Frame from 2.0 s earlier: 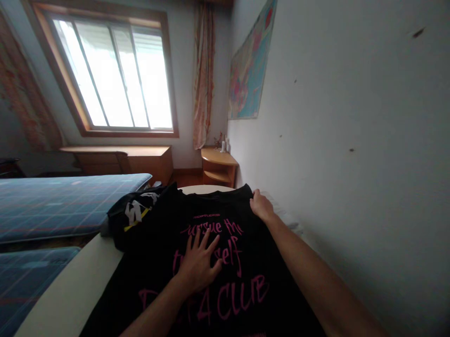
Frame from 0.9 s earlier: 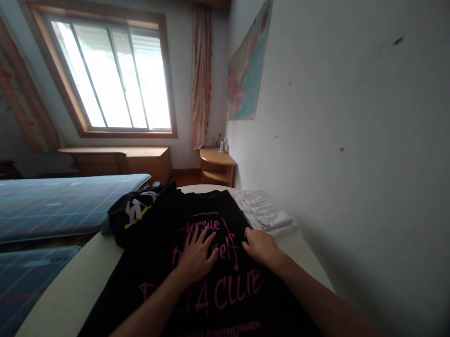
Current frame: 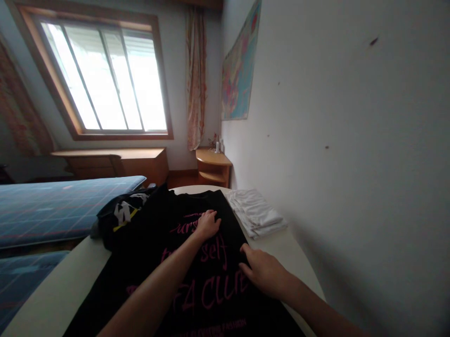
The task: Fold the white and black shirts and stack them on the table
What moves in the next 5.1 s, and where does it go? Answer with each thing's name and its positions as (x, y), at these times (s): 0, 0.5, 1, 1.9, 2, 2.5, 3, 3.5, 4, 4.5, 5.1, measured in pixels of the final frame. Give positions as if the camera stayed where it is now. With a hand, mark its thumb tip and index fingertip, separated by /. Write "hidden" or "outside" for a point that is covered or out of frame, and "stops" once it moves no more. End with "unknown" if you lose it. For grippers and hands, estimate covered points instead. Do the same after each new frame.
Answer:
black T-shirt with pink lettering: (193, 267) (189, 269) (188, 269) (171, 284) (167, 291) (174, 284) (173, 285) (175, 283) (176, 276) (195, 274) (211, 270)
left hand: (219, 219)/(217, 212) (209, 221)/(208, 210) (211, 225)/(209, 212) (211, 301)/(225, 279) (213, 320)/(229, 296) outside outside outside outside outside (266, 324)/(273, 306)
right hand: (242, 264)/(240, 253) (221, 300)/(218, 279) outside/(207, 299) unknown

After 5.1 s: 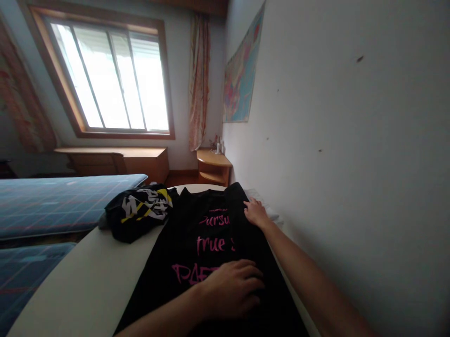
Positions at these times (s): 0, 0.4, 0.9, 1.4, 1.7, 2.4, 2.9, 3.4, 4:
left hand: (260, 304)/(267, 289) (179, 232)/(181, 222) (170, 232)/(175, 225) (169, 230)/(176, 225) (170, 231)/(179, 226) (166, 229)/(174, 222) stops
right hand: (246, 209)/(243, 202) (213, 212)/(212, 208) (201, 209)/(202, 207) (204, 204)/(202, 202) (186, 191)/(193, 188) (187, 190)/(188, 185) (184, 199)/(190, 195) (178, 202)/(183, 203) (180, 227)/(184, 220)

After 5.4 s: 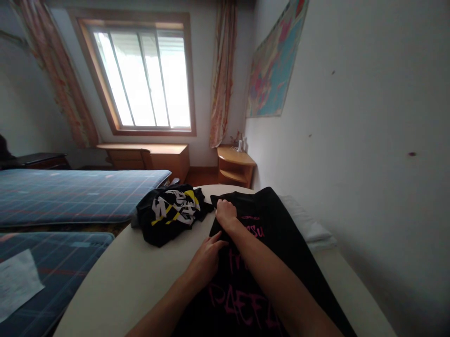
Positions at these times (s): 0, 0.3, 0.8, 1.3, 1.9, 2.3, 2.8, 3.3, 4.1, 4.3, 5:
black T-shirt with pink lettering: (252, 274) (258, 274) (261, 276) (260, 279) (266, 279) (269, 279) (266, 279) (256, 275) (242, 267) (245, 273) (252, 285)
left hand: (214, 253)/(230, 245) (224, 255)/(236, 245) (238, 271)/(250, 267) (229, 279)/(241, 287) (260, 296)/(269, 302) (250, 276)/(260, 267) (226, 228)/(230, 222) (216, 222)/(220, 216) (216, 238)/(217, 224) (230, 284)/(246, 276) outside
right hand: (219, 208)/(217, 205) (232, 202)/(230, 191) (236, 205)/(234, 194) (238, 213)/(235, 204) (246, 214)/(241, 205) (244, 217)/(240, 209) (283, 218)/(281, 211) (272, 215)/(266, 207) (247, 232)/(245, 221) (249, 248)/(246, 235) unknown

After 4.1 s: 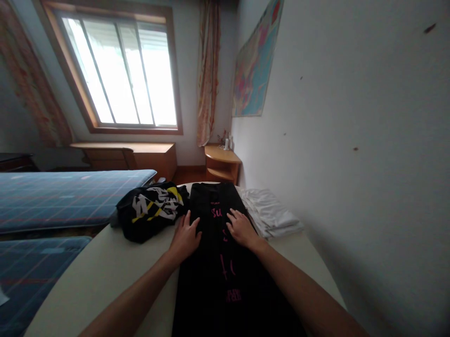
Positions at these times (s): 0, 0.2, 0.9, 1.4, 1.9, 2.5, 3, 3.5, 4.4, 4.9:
black T-shirt with pink lettering: (222, 255) (223, 259) (225, 266) (225, 263) (223, 261) (221, 256) (222, 257) (222, 255) (221, 247) (222, 248)
left hand: (198, 231)/(199, 218) (209, 269)/(223, 261) outside outside outside outside outside (210, 285)/(220, 255) (210, 292)/(220, 257) (211, 291)/(221, 257)
right hand: (227, 223)/(227, 214) (228, 237)/(226, 225) unknown

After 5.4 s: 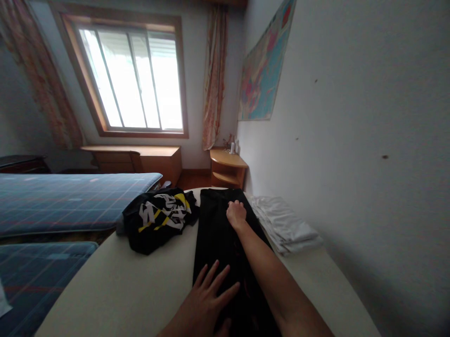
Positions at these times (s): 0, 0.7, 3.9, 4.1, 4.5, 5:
black T-shirt with pink lettering: (233, 263) (234, 266) (254, 336) outside (240, 277) (238, 271)
left hand: (220, 325)/(242, 286) (221, 324)/(245, 290) outside outside/(221, 316) (205, 240)/(215, 231) outside/(233, 323)
right hand: (230, 207)/(228, 205) (231, 212)/(230, 210) outside outside (268, 241)/(252, 230) outside/(250, 307)

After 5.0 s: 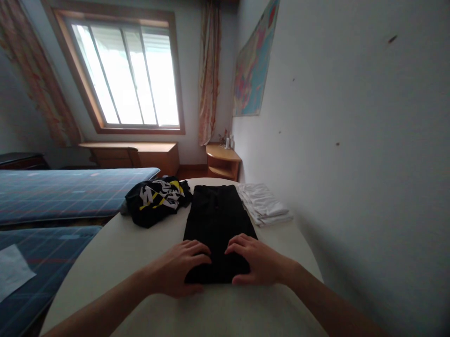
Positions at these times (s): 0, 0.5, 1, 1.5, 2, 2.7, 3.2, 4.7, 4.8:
black T-shirt with pink lettering: (219, 230) (219, 239) (218, 270) (218, 268) (217, 257) (217, 242) stops
left hand: (201, 284)/(213, 262) (187, 300)/(196, 300) (197, 304)/(209, 294) (200, 264)/(203, 254) (202, 226)/(206, 222) (199, 199)/(203, 196) (199, 200)/(204, 196) (198, 279)/(210, 253) (199, 287)/(213, 259)
right hand: (235, 281)/(226, 253) (238, 304)/(228, 297) (234, 326)/(224, 316) (232, 265)/(233, 253) (228, 223)/(230, 225) (230, 201)/(226, 195) (231, 201)/(226, 197) (211, 274)/(207, 248) (212, 275)/(209, 248)

